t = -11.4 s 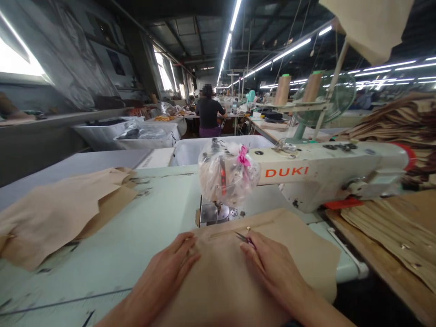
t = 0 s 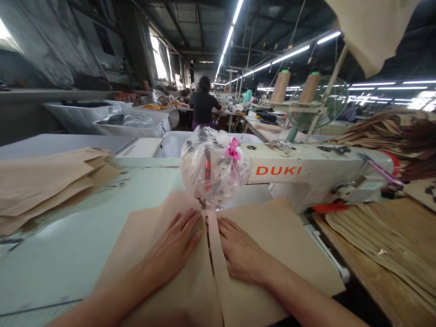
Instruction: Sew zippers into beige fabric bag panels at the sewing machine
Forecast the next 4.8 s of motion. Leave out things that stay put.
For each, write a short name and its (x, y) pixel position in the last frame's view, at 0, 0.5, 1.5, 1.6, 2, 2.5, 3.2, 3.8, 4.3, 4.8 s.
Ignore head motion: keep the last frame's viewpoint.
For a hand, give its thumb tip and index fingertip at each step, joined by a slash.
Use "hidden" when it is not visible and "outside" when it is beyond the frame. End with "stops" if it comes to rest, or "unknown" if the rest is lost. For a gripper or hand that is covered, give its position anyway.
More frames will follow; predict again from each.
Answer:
rectangular beige lining panel: (276, 250) (274, 255) (267, 231) (265, 229) (273, 237) (274, 254) (269, 253) (271, 260) (270, 257) (271, 252)
beige zipper strip: (210, 254) (209, 273) (209, 245) (209, 245) (210, 249) (212, 266) (212, 271) (210, 264) (209, 259) (210, 264)
beige panel with zipper slit: (163, 263) (160, 277) (162, 229) (163, 228) (161, 242) (156, 312) hidden hidden outside outside
left hand: (200, 236)/(202, 216) (199, 237)/(205, 221) (201, 241)/(206, 213) (201, 241)/(207, 213) (201, 239)/(208, 213) outside/(214, 326) outside/(181, 282) outside/(193, 291) outside/(198, 303) outside
right hand: (214, 255)/(200, 236) (214, 248)/(202, 233) (213, 223)/(202, 210) (213, 223)/(202, 210) (212, 222)/(203, 209) outside (228, 288)/(217, 275) (214, 326)/(208, 324) (213, 326)/(206, 326) outside

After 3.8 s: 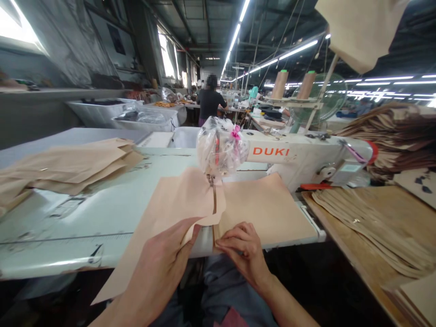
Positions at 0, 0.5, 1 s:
beige panel with zipper slit: (167, 223) (167, 222) (175, 227)
left hand: (199, 231)/(207, 220) (198, 243)/(210, 228) (194, 265)/(218, 250)
right hand: (219, 247)/(216, 244) (219, 248)/(214, 248) (228, 250)/(223, 259)

